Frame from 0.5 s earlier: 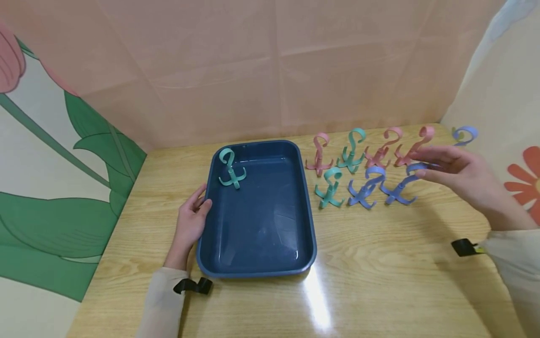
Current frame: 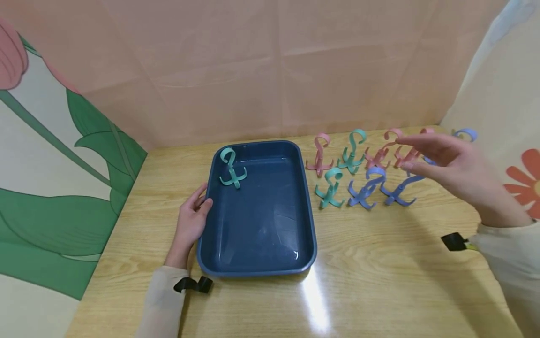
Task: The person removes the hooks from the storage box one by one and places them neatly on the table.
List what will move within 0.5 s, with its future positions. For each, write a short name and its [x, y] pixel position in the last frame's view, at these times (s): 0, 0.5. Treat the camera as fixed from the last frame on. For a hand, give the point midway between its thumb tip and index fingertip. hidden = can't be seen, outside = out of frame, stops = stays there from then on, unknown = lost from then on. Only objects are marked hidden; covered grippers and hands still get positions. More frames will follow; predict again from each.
right hand: [415, 154] [365, 162]

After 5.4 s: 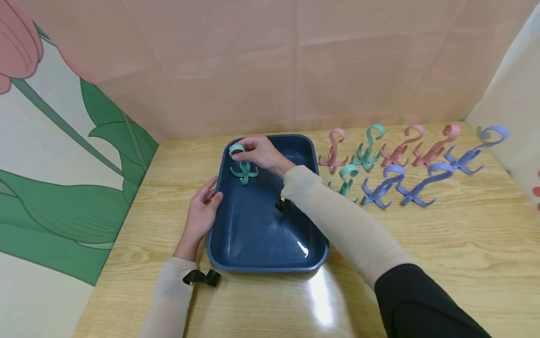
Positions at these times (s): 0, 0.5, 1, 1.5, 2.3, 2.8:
mint green plastic hook: [243, 165] [244, 165] [246, 165] [249, 166] [256, 173] [269, 177]
right hand: [242, 154] [242, 153] [244, 152] [247, 150] [254, 157] [266, 161]

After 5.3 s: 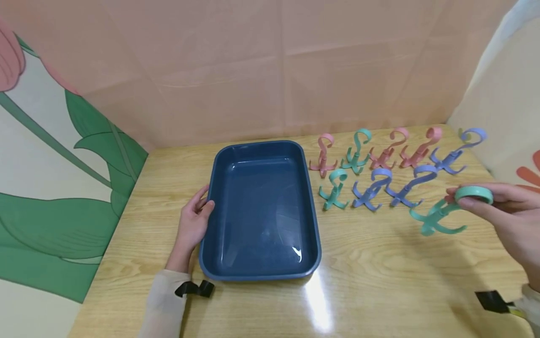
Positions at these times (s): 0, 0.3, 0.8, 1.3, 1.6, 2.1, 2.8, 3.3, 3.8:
mint green plastic hook: [447, 210] [466, 210] [480, 201] [469, 190] [460, 186] [450, 184] stops
right hand: [471, 193] [489, 192] [502, 182] [493, 171] [483, 170] [473, 170] [472, 172] [472, 172] [478, 169]

